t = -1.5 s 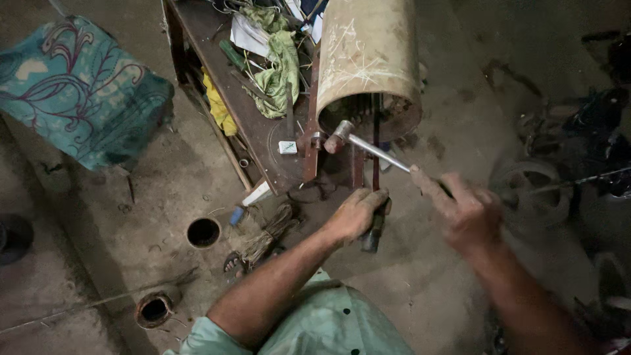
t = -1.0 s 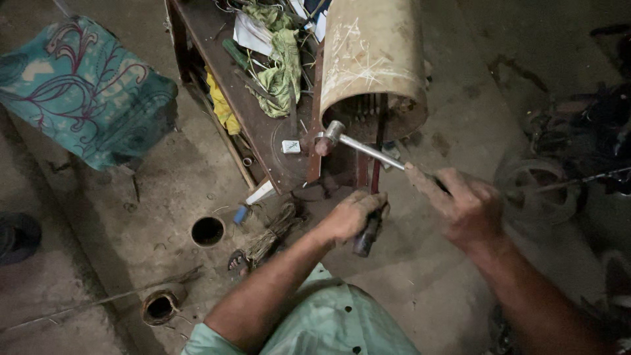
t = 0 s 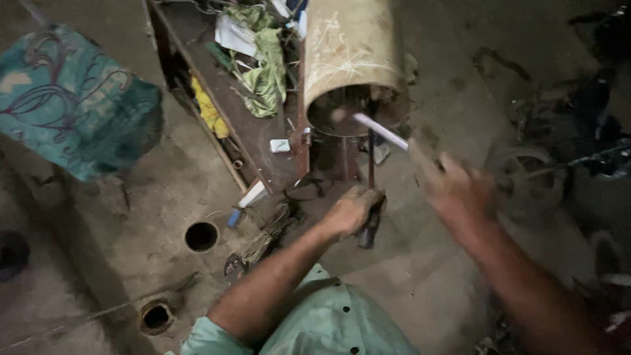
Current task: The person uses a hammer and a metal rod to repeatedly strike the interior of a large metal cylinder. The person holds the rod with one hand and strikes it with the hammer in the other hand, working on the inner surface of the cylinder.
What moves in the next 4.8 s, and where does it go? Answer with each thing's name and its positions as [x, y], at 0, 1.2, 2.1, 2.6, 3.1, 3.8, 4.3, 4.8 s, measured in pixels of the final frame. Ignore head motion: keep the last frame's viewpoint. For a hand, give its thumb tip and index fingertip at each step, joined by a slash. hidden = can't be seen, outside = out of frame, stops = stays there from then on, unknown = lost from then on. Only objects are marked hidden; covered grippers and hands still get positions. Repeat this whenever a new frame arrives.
metal-handled ball-peen hammer: [385, 133] [367, 174] [362, 158] [364, 149] [355, 142] [353, 143] [344, 138] [339, 161]
long flat metal rod with dark handle: [372, 173] [306, 195] [318, 206] [314, 167] [323, 165] [324, 164] [321, 166] [317, 169]
left hand: [379, 194]/[382, 195] [317, 238]/[314, 236] [327, 238]/[319, 229] [309, 187]/[298, 184] [321, 185]/[326, 187] [323, 187]/[320, 189] [319, 186]/[321, 198] [316, 188]/[319, 191]
right hand: [438, 175]/[411, 144] [384, 204]/[381, 213] [376, 187]/[370, 189] [378, 180]/[371, 184] [370, 174]/[368, 165] [367, 176]/[364, 168] [362, 172]/[357, 176] [360, 193]/[353, 195]

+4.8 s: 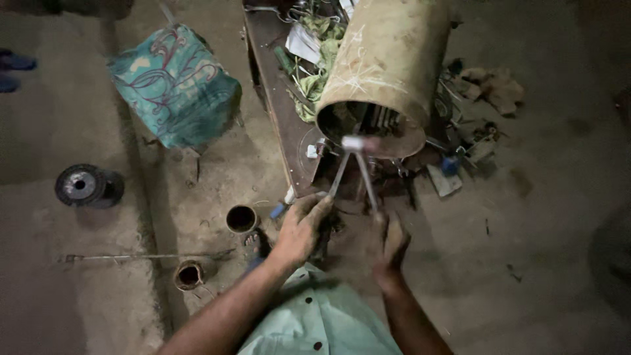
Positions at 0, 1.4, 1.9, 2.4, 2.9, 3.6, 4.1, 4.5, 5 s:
metal-handled ball-peen hammer: [368, 179] [365, 171] [407, 192] [402, 190] [377, 177] [386, 186] [386, 184] [382, 182] [364, 165]
long flat metal rod with dark handle: [336, 181] [340, 188] [341, 187] [341, 187] [337, 187] [347, 188] [347, 188] [345, 188] [335, 190]
left hand: [328, 200]/[334, 204] [331, 206]/[335, 213] [331, 207]/[333, 218] [332, 206]/[335, 215] [331, 204]/[329, 204] [339, 207]/[345, 213] [340, 209]/[343, 216] [338, 205]/[340, 209] [326, 201]/[332, 210]
right hand: [381, 218]/[375, 218] [354, 211]/[343, 220] [373, 230]/[362, 235] [370, 219]/[359, 227] [364, 216]/[357, 231] [374, 225]/[358, 230] [374, 222]/[358, 230] [371, 222]/[355, 229] [359, 207]/[348, 218]

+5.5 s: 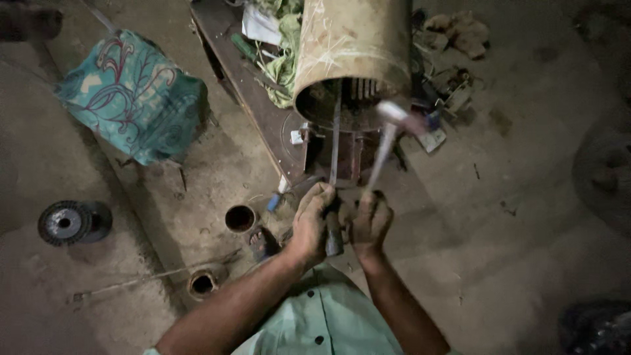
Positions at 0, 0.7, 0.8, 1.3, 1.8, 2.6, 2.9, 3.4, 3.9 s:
metal-handled ball-peen hammer: [383, 153] [355, 142] [369, 144] [421, 168] [349, 147] [363, 145] [357, 143] [364, 149] [340, 151]
long flat metal rod with dark handle: [334, 168] [333, 170] [334, 168] [331, 171] [328, 169] [323, 172] [320, 172] stops
left hand: [327, 190]/[334, 196] [327, 192]/[334, 198] [327, 192]/[333, 200] [326, 190]/[331, 199] [319, 189]/[328, 197] [317, 195]/[323, 199] stops
right hand: [370, 191]/[359, 203] [355, 185]/[346, 199] [366, 187]/[355, 201] [369, 194]/[363, 198] [353, 190]/[345, 199] [360, 191]/[354, 207] [361, 184]/[353, 205] [349, 187]/[349, 214] [354, 196]/[347, 214]

